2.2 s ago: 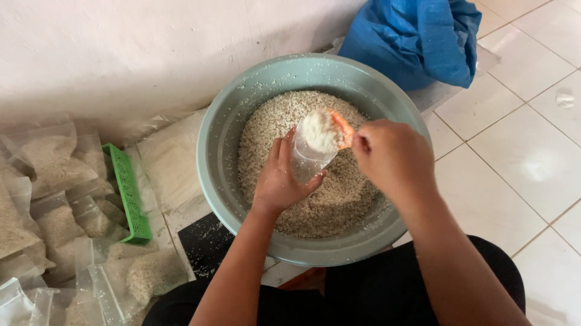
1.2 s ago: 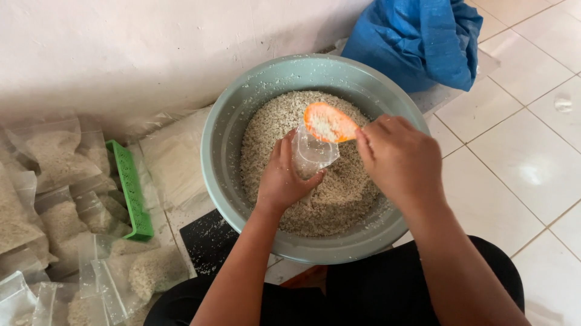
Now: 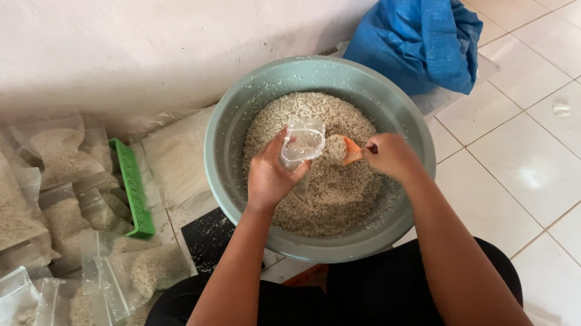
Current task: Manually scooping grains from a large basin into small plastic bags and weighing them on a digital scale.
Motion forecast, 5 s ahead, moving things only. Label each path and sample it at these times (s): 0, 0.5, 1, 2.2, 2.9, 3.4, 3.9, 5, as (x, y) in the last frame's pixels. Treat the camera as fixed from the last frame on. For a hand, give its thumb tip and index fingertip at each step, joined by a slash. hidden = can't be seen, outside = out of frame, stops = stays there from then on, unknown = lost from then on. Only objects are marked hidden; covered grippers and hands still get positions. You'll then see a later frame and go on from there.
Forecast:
small clear zip bag of grains: (302, 149) (318, 150) (318, 150) (314, 153) (310, 144) (311, 145) (305, 150) (315, 159)
orange plastic scoop: (345, 150) (364, 117) (343, 136) (367, 134) (388, 162) (388, 162) (388, 162) (346, 158)
left hand: (307, 161)/(286, 129) (321, 177)/(300, 131) (325, 178)/(304, 131) (318, 169)/(295, 141) (317, 158)/(291, 132) (331, 176)/(278, 143) (322, 169)/(294, 135) (322, 190)/(300, 149)
right hand: (367, 152)/(371, 158) (390, 129)/(395, 133) (374, 143)/(373, 153) (390, 140)/(397, 148) (345, 138)/(350, 125) (332, 149)/(333, 151) (323, 163)/(324, 163) (365, 160)/(365, 166)

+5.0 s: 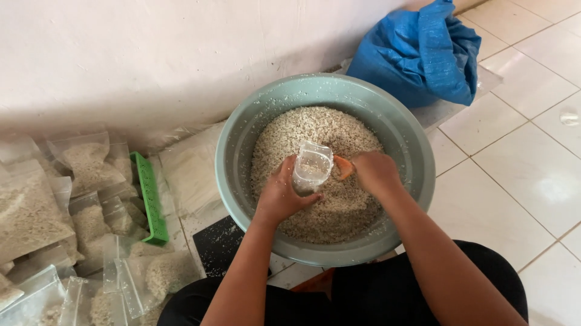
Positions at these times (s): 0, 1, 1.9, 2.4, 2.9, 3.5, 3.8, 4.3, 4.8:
small clear zip bag of grains: (311, 169) (311, 172) (312, 172) (309, 172) (304, 172) (298, 165) (299, 166) (300, 175) (300, 179)
orange plastic scoop: (343, 168) (340, 135) (337, 136) (347, 151) (360, 151) (335, 173) (335, 179) stops
left hand: (319, 200)/(297, 160) (318, 194)/(295, 162) (320, 191)/(297, 157) (318, 192)/(295, 162) (313, 188)/(290, 156) (310, 176)/(281, 153) (310, 174)/(281, 157) (286, 184)/(282, 161) (288, 171)/(282, 168)
right hand: (362, 169)/(362, 175) (375, 145)/(376, 142) (378, 148)/(380, 148) (375, 158)/(374, 156) (384, 157)/(381, 156) (350, 179)/(349, 179) (329, 159)/(329, 141) (320, 170)/(323, 169) (321, 170)/(323, 169)

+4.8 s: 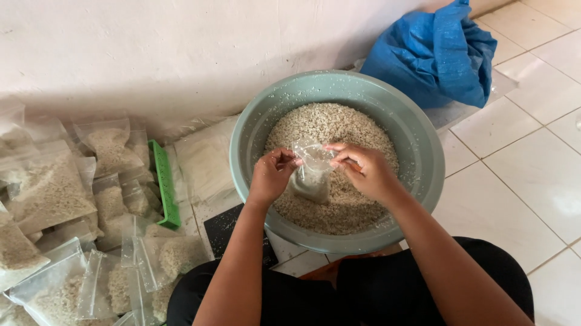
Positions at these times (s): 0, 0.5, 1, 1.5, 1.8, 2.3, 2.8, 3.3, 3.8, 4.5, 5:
small clear zip bag of grains: (312, 170) (317, 164) (319, 167) (315, 170) (317, 169) (320, 170) (319, 176) (320, 177) (322, 179) (320, 173) (336, 158)
left hand: (301, 162)/(295, 159) (301, 156)/(293, 156) (303, 176)/(293, 163) (312, 182)/(298, 170) (312, 180)/(298, 167) (304, 162)/(294, 164) (308, 172)/(302, 166) (310, 170)/(308, 166) (315, 167)/(313, 166) (287, 175)/(283, 174) (293, 176)/(299, 153)
right hand: (334, 161)/(335, 161) (349, 153)/(350, 153) (340, 166)/(339, 142) (336, 161)/(338, 156) (339, 158)/(341, 156) (346, 155)/(347, 156) (340, 165)/(344, 162) (336, 163)/(340, 163) (333, 166)/(333, 164) (342, 155)/(341, 156) (356, 140)/(356, 142)

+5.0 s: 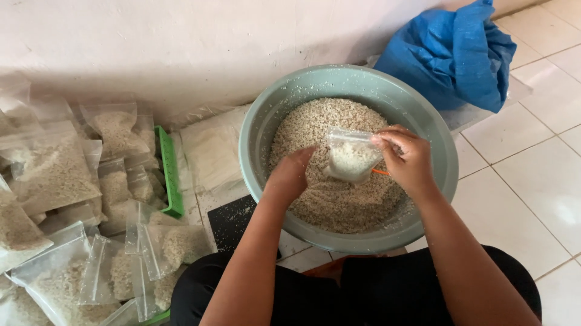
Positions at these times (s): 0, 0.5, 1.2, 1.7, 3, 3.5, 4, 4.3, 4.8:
small clear zip bag of grains: (351, 156) (323, 172) (284, 158) (222, 191) (225, 211) (228, 213) (227, 213) (227, 214) (217, 220)
left hand: (305, 171)/(312, 148) (349, 191)/(301, 157) (321, 175)/(256, 154) (271, 199)/(187, 196) (207, 208)/(203, 203) (212, 215)/(207, 207) (205, 217)/(201, 212) (205, 215)/(202, 211) (194, 215)/(192, 214)
right hand: (373, 139)/(373, 140) (339, 171)/(338, 169) (328, 183)/(336, 164) (287, 193)/(277, 163) (235, 207)/(238, 188) (244, 197)/(245, 192) (244, 200)/(248, 195) (243, 199)/(249, 194) (236, 205)/(240, 199)

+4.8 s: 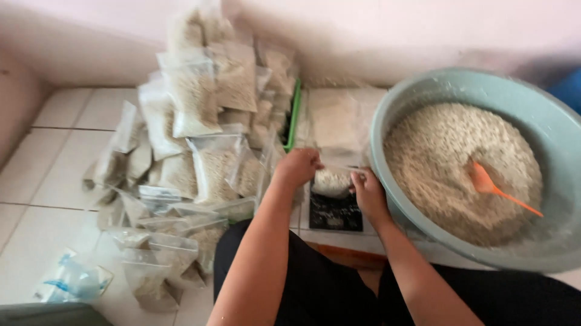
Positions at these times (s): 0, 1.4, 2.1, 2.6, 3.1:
small clear zip bag of grains: (332, 178) (253, 126) (207, 150) (221, 149) (225, 144)
left hand: (318, 165)/(315, 164) (271, 153)/(243, 133) (219, 166)/(195, 168) (240, 169)/(206, 161) (240, 162)/(206, 158)
right hand: (354, 173)/(357, 170) (280, 119)/(284, 114) (228, 180)/(226, 155) (237, 180)/(243, 158) (224, 173)/(244, 153)

